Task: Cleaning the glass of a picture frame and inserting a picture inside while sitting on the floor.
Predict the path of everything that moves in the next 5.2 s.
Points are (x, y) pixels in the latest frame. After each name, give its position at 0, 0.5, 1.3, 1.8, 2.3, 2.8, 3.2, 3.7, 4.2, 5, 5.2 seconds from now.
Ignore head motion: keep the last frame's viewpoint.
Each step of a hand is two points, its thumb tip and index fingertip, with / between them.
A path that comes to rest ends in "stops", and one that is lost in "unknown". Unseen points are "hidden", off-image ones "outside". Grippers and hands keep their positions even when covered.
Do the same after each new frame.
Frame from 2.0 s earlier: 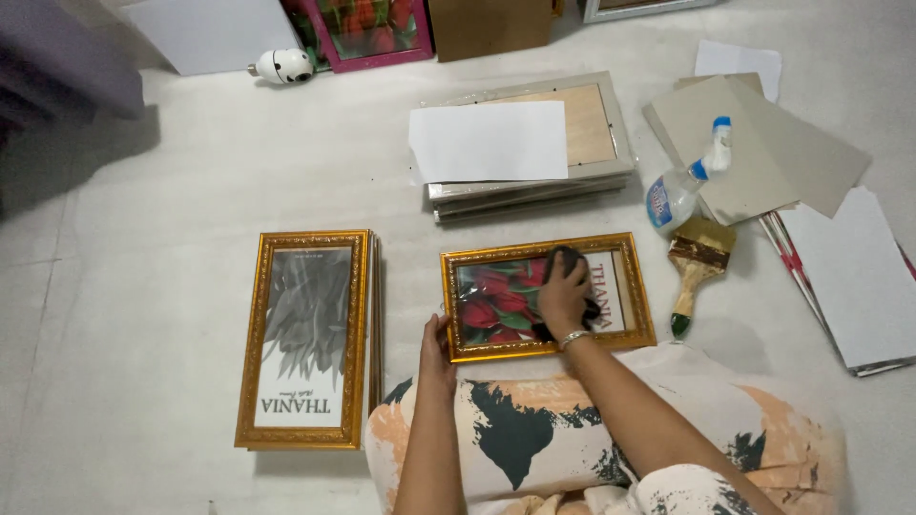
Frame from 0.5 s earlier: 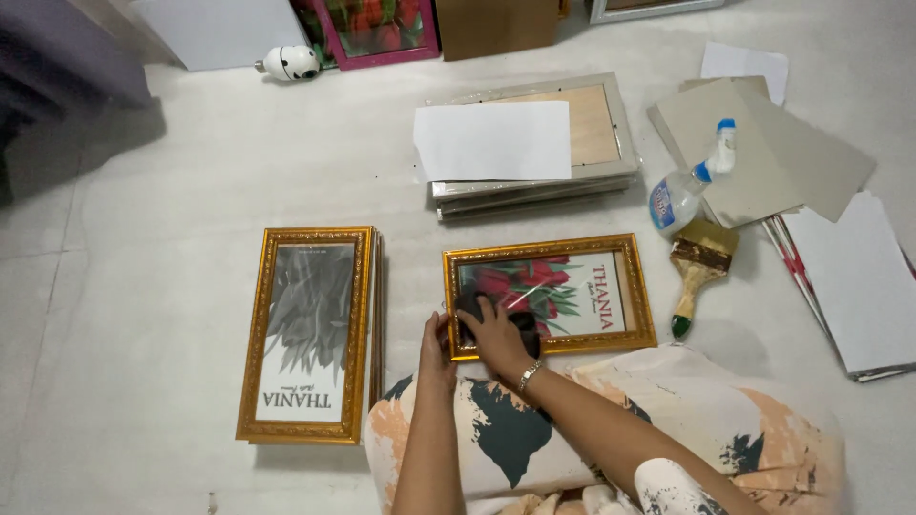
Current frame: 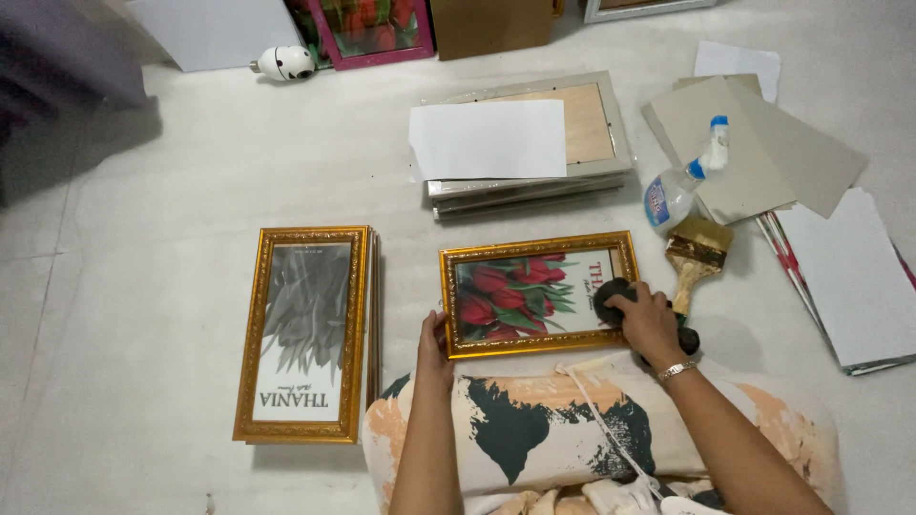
black cleaning cloth: (630, 309) (526, 331) (622, 307) (596, 281) (573, 282) (553, 329) (535, 266) (515, 318) (501, 309) (490, 287) (505, 330)
right hand: (630, 316)/(611, 306) (509, 345)/(490, 331) (628, 315)/(601, 302) (589, 296)/(566, 273) (568, 299)/(547, 278) (545, 350)/(515, 335) (534, 274)/(509, 257) (507, 331)/(488, 325) (500, 327)/(475, 310) (476, 302)/(452, 285) (488, 358)/(469, 347)

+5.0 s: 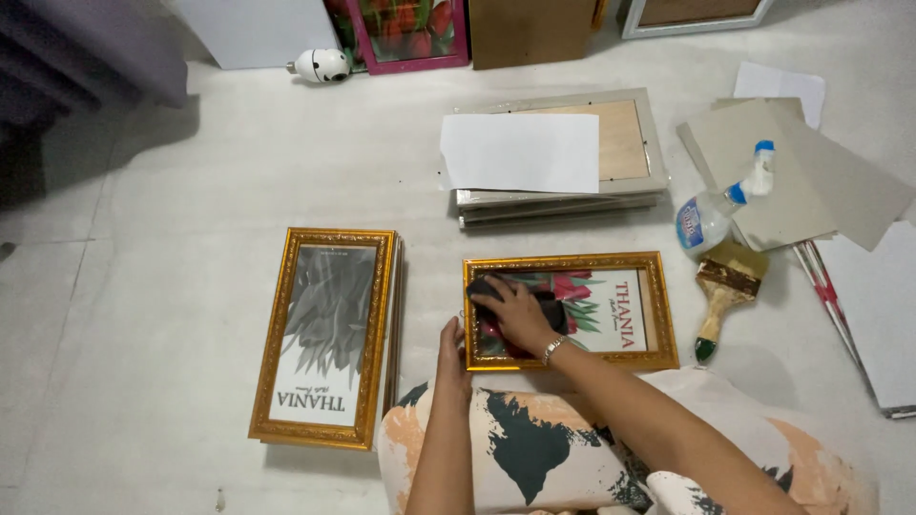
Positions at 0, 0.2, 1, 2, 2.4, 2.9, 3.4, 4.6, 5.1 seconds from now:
black cleaning cloth: (512, 302) (526, 347) (559, 344) (601, 322) (610, 299) (631, 299) (640, 338) (619, 297) (582, 348)
right hand: (497, 316)/(474, 297) (507, 374)/(488, 362) (553, 366)/(524, 351) (594, 334)/(572, 318) (605, 313)/(581, 292) (628, 315)/(604, 291) (639, 345)/(619, 325) (614, 306)/(597, 284) (566, 366)/(544, 348)

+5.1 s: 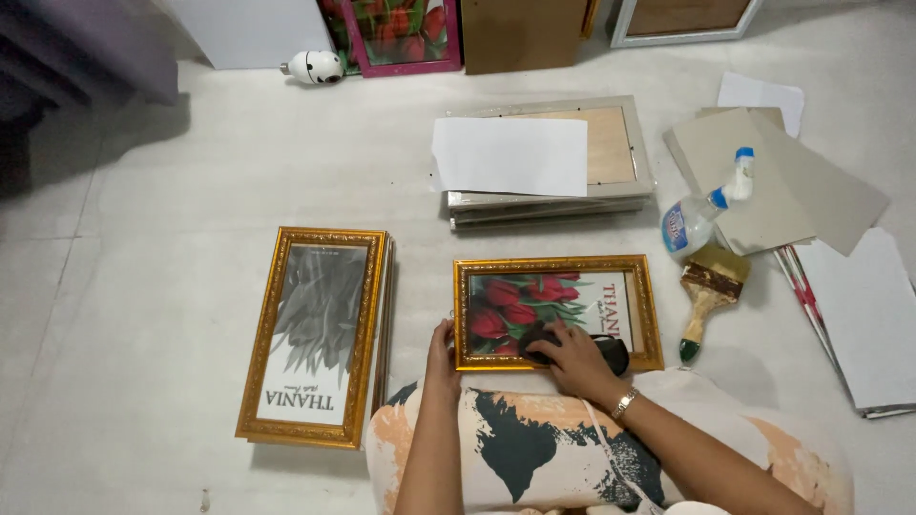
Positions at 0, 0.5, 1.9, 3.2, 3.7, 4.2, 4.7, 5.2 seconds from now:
black cleaning cloth: (570, 348) (559, 281) (494, 330) (650, 312) (621, 358) (501, 363) (474, 284) (516, 344)
left hand: (444, 317)/(456, 318) (444, 317)/(457, 320) (440, 314)/(455, 316) (439, 316)/(452, 317) (437, 317)/(451, 318) (426, 320)/(447, 323) stops
right hand: (554, 366)/(532, 348) (553, 287)/(533, 267) (484, 340)/(464, 333) (646, 292)/(643, 265) (619, 362)/(602, 354) (478, 370)/(464, 366) (466, 274)/(454, 265) (503, 345)/(477, 343)

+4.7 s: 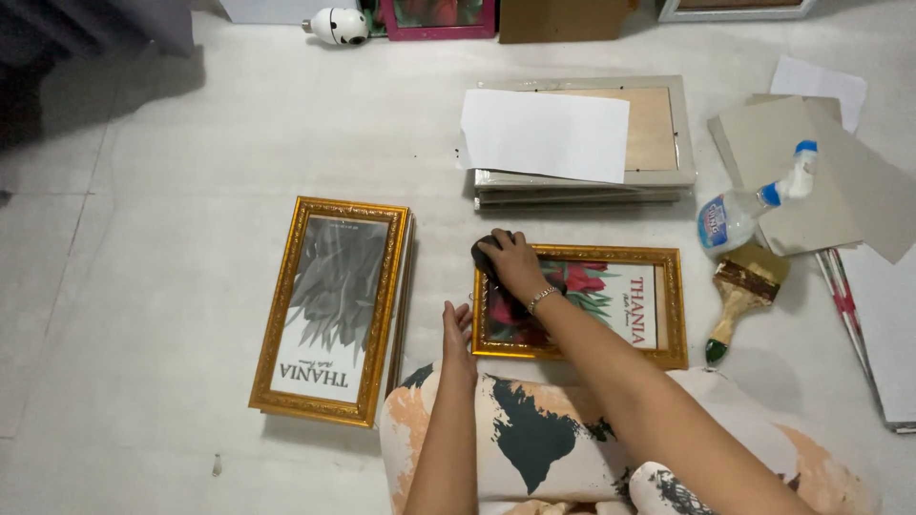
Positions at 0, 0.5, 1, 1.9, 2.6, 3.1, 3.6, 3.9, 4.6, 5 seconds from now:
black cleaning cloth: (499, 267) (541, 332) (558, 310) (603, 338) (629, 330) (668, 266) (660, 340) (662, 313) (671, 322) (673, 323)
left hand: (446, 299)/(466, 305) (449, 295)/(469, 301) (454, 295)/(472, 301) (460, 295)/(474, 301) stops
right hand: (492, 256)/(481, 246) (527, 332)/(502, 328) (550, 318)/(522, 298) (596, 351)/(568, 334) (628, 341)/(604, 311) (667, 265)/(656, 246) (664, 353)/(641, 333) (665, 321)/(650, 296) (669, 326)/(657, 303) (682, 324)/(666, 299)

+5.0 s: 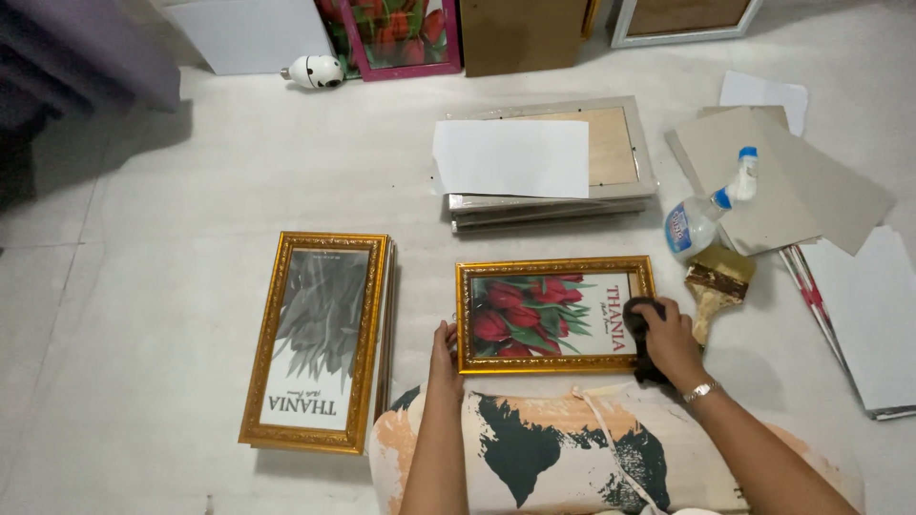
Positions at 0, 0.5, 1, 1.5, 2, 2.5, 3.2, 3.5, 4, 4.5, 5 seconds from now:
black cleaning cloth: (646, 332) (620, 286) (503, 287) (484, 307) (649, 322) (617, 329) (468, 337) (532, 344) (661, 345) (552, 358) (483, 358)
left hand: (443, 320)/(456, 323) (442, 319)/(455, 323) (443, 318)/(457, 322) (440, 318)/(457, 322) (441, 321)/(457, 324) (439, 320)/(454, 325) (414, 321)/(452, 316) (419, 320)/(453, 322) (419, 322)/(455, 323) (420, 323)/(456, 322) (412, 325)/(449, 324)
right hand: (654, 331)/(637, 309) (607, 275)/(602, 257) (498, 281)/(488, 262) (476, 309)/(457, 297) (648, 324)/(629, 301) (603, 329)/(596, 301) (467, 348)/(451, 321) (529, 354)/(506, 335) (666, 349)/(652, 323) (543, 370)/(522, 349) (465, 365)/(452, 361)

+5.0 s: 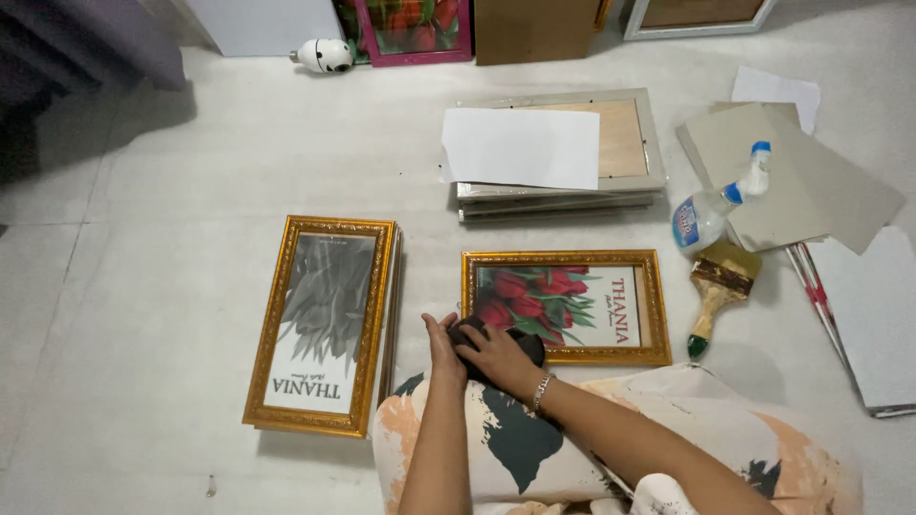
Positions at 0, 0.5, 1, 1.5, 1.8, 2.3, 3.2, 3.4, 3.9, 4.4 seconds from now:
black cleaning cloth: (490, 345) (622, 346) (648, 301) (635, 272) (639, 335) (615, 279) (563, 325) (566, 279) (521, 344) (518, 274)
right hand: (472, 352)/(459, 347) (608, 358)/(596, 351) (650, 307)/(637, 284) (634, 273)/(621, 250) (637, 352)/(610, 329) (608, 279)/(595, 253) (552, 323)/(535, 316) (559, 278)/(539, 263) (511, 355)/(486, 338) (514, 270)/(493, 257)

